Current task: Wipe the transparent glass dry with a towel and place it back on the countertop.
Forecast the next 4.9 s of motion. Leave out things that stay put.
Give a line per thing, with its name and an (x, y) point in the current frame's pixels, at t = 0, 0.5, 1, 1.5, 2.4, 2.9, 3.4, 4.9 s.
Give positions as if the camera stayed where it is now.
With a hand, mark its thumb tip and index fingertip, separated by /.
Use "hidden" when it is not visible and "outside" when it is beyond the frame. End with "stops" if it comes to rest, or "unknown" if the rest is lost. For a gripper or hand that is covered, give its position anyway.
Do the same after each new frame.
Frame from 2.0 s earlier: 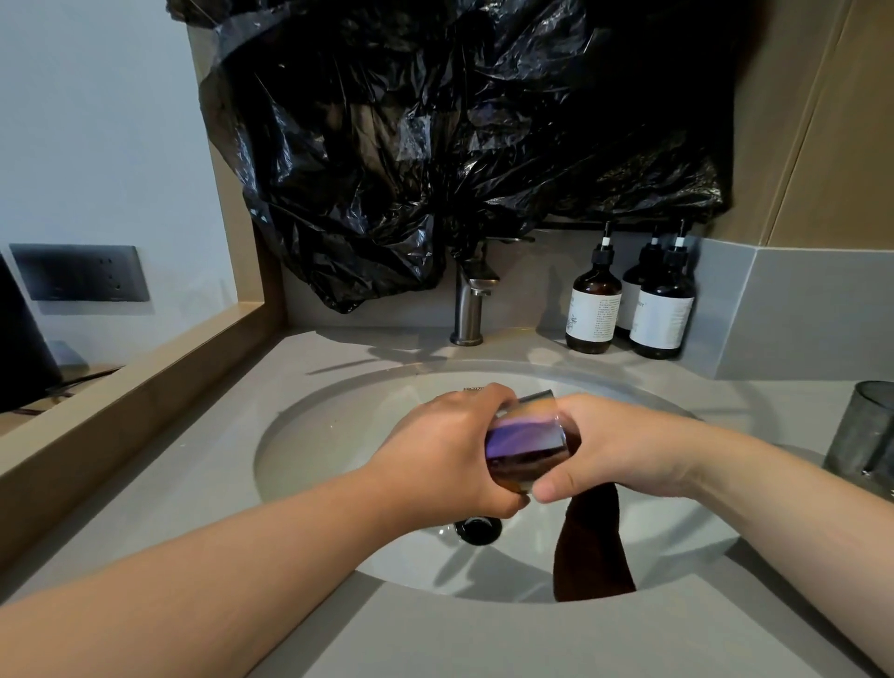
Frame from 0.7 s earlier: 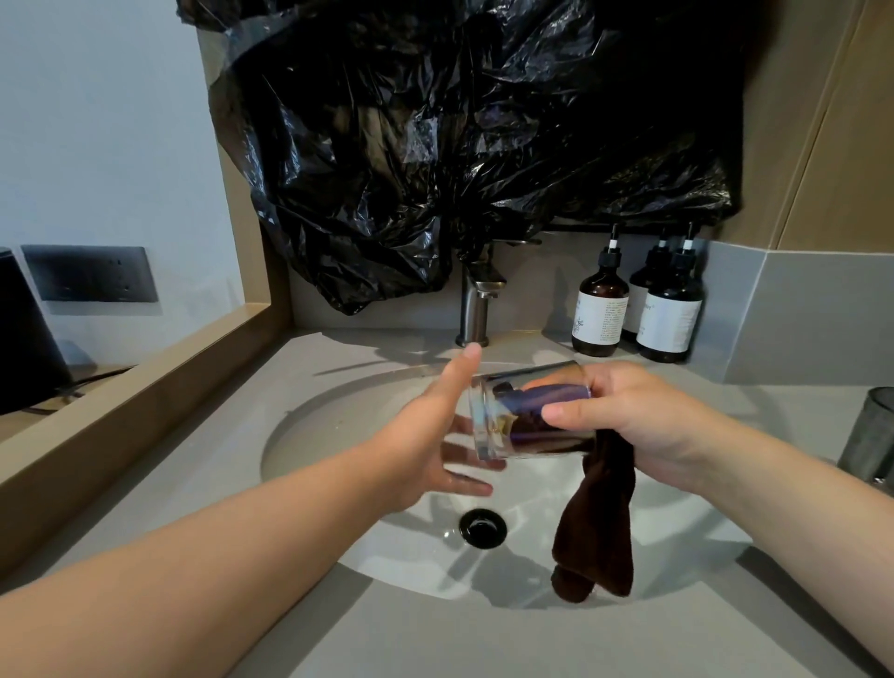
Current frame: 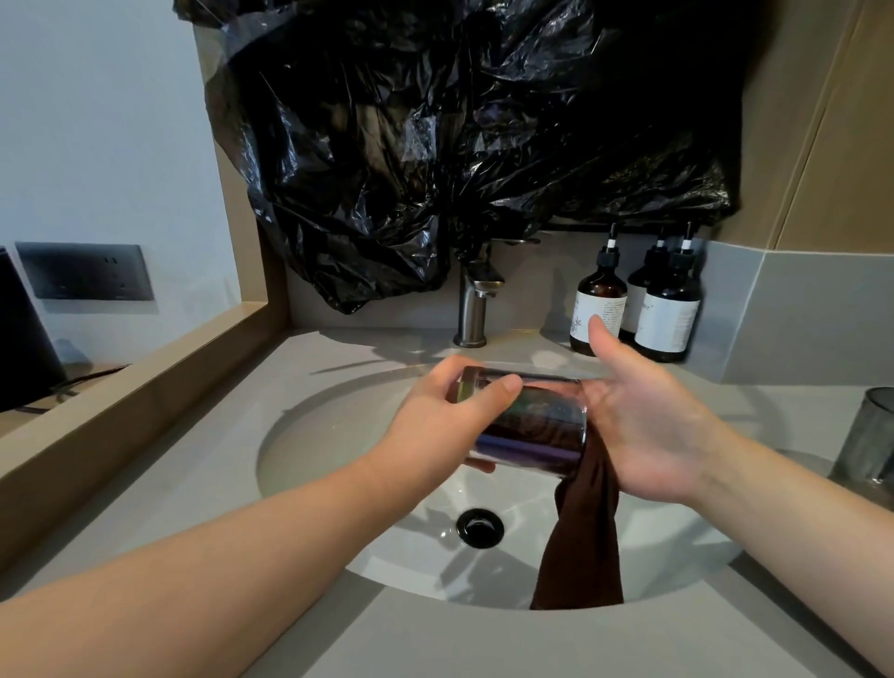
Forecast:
clear drinking glass: (521, 421) (534, 413) (490, 419) (521, 424) (524, 394) (504, 403) (529, 390) (790, 414)
brown towel: (583, 520) (585, 514) (591, 498) (583, 518) (580, 503) (582, 489) (593, 483) outside
left hand: (514, 372)/(507, 375) (530, 377)/(511, 349) (463, 356)/(473, 397) (497, 357)/(500, 377) (519, 380)/(510, 343) (488, 355)/(490, 369) (543, 425)/(520, 351) (865, 432)/(771, 373)
right hand: (584, 315)/(502, 370) (539, 379)/(504, 394) (545, 371)/(516, 390) (532, 406)/(497, 401) (560, 363)/(513, 367) (556, 348)/(506, 374) (581, 323)/(531, 366) outside

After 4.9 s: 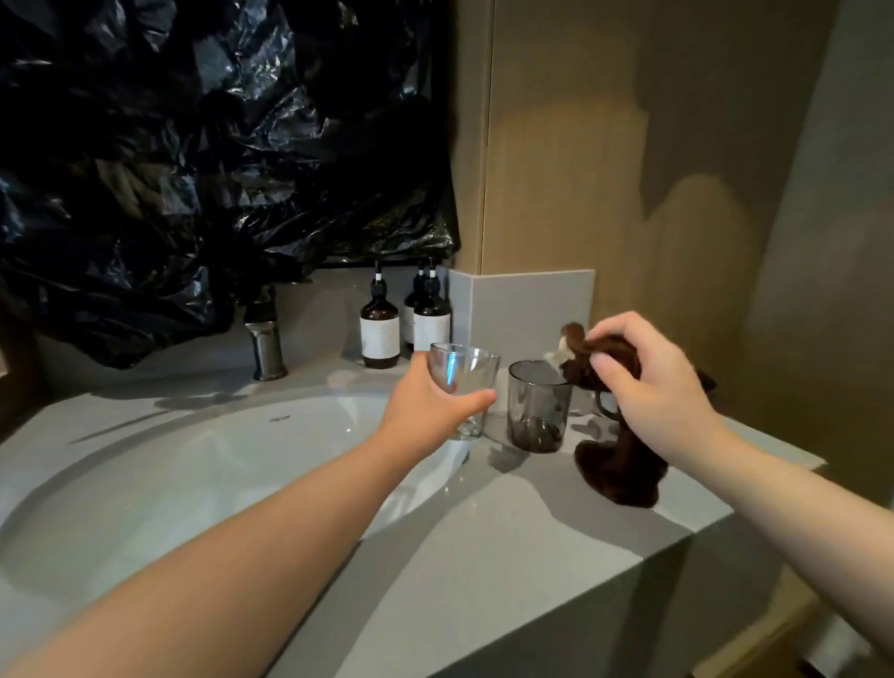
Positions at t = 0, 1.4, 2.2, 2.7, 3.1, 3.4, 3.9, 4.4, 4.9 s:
clear drinking glass: (462, 389) (455, 358) (452, 358) (453, 358) (459, 353) (459, 353) (452, 356) stops
brown towel: (622, 433) (622, 466) stops
smoky gray glass: (538, 407) (514, 353) (494, 349) (494, 346) (510, 327) stops
white mug: hidden (600, 378) (600, 378) (600, 378) (600, 378) (604, 371) (562, 351) (543, 347) (544, 347)
left hand: (495, 391)/(453, 364) (478, 365)/(445, 350) (464, 361)/(441, 344) (468, 357)/(437, 339) (466, 352)/(431, 315) (466, 350)/(431, 314) (470, 356)/(440, 337) (465, 357)/(438, 336) (470, 355)/(429, 329)
right hand: (591, 354)/(581, 345) (494, 352)/(503, 329) (489, 346)/(511, 341) (489, 344)/(510, 334) (555, 329)/(585, 339) (589, 351)/(606, 346) (551, 347)/(560, 312) (546, 344)/(545, 306) (546, 346)/(545, 307)

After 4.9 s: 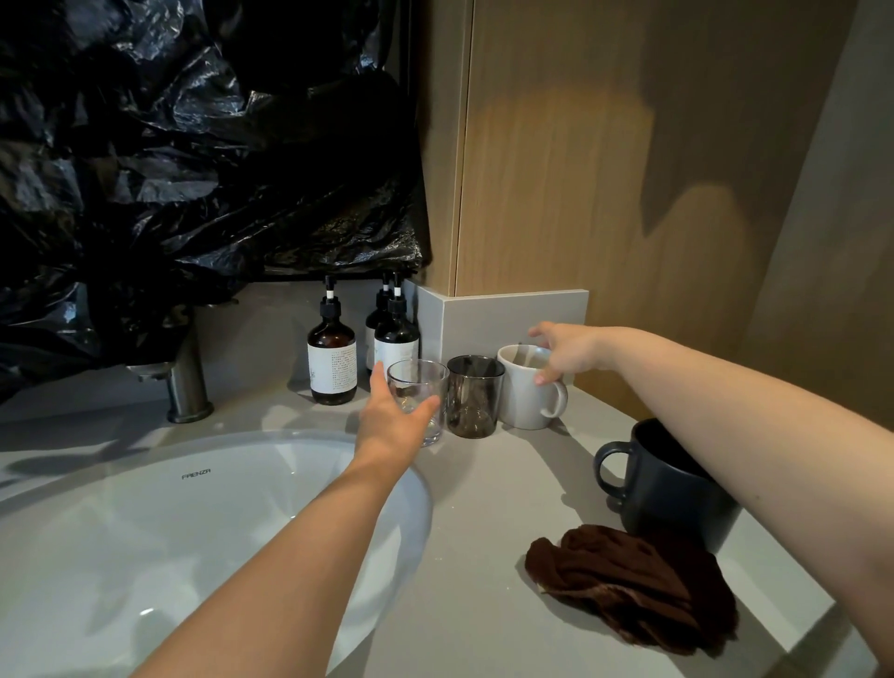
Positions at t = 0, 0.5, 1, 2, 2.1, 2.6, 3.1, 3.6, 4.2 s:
black mug: (676, 491) (676, 491) (658, 466) (610, 419) (612, 410) (581, 378) (580, 377) (579, 376) (568, 350)
left hand: (439, 397)/(390, 361) (496, 420)/(504, 360) (502, 418)/(498, 360) (467, 431)/(477, 412) (467, 432)/(477, 414) (476, 406)/(480, 402) (488, 383)/(490, 371) (476, 372)/(468, 352) (443, 387)/(400, 364)
right hand: (531, 383)/(530, 334) (608, 379)/(668, 412) (620, 439)/(618, 393) (604, 410)/(625, 357) (607, 400)/(631, 351) (579, 368)/(600, 333) (585, 358)/(605, 347) (566, 332)/(582, 303) (546, 372)/(551, 357)

